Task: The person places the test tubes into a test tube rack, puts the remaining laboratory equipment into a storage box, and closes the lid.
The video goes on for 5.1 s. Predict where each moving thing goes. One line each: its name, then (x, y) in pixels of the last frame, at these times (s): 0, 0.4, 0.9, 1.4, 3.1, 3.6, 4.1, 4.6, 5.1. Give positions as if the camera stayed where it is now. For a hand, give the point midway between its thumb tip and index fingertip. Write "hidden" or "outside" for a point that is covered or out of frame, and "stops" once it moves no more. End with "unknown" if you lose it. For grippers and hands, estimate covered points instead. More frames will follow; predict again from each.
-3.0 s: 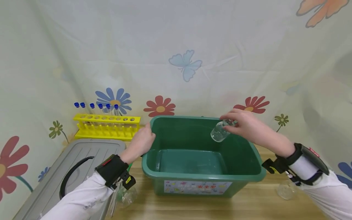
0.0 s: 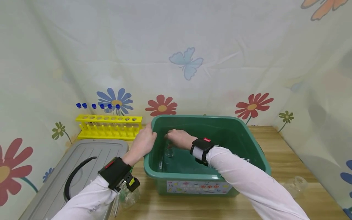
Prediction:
small clear glass bottle: (295, 186) (295, 186) (295, 186) (295, 186) (294, 189) (288, 171) (282, 153) (264, 123) (213, 128)
right hand: (169, 144) (170, 138) (190, 123) (233, 118) (287, 179) unknown

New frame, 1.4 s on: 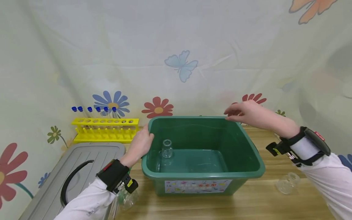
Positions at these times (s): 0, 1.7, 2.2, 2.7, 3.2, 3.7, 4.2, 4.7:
small clear glass bottle: (288, 184) (286, 184) (280, 167) (274, 150) (256, 122) (208, 128) (178, 144) (167, 155)
right hand: (227, 119) (280, 175) unknown

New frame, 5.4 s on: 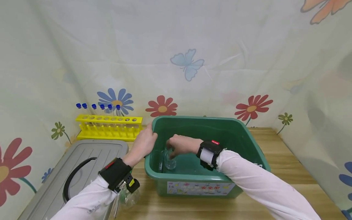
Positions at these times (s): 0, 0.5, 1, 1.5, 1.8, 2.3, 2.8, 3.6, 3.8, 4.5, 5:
left hand: (160, 128) (160, 128) (160, 128) (160, 129) (160, 129) (160, 129) (160, 128) (159, 129) (160, 129) (139, 145) (136, 185)
right hand: (171, 154) (172, 156) (171, 155) (172, 152) (178, 132) (224, 110) (238, 121) stops

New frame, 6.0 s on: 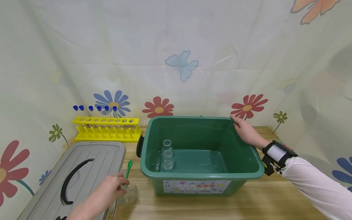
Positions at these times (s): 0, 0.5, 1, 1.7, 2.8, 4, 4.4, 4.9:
clear glass conical flask: (128, 193) (113, 165) (122, 141) (157, 132) (181, 158) hidden hidden hidden
left hand: (132, 188) (118, 160) (127, 137) (163, 128) (186, 149) (174, 167) stops

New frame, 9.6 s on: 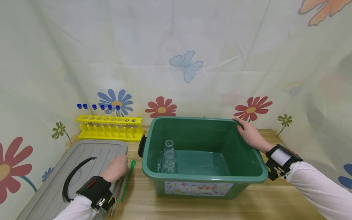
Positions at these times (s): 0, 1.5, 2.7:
thin translucent plastic dropper: (118, 189) (117, 166) hidden
left hand: (130, 164) (127, 147) unknown

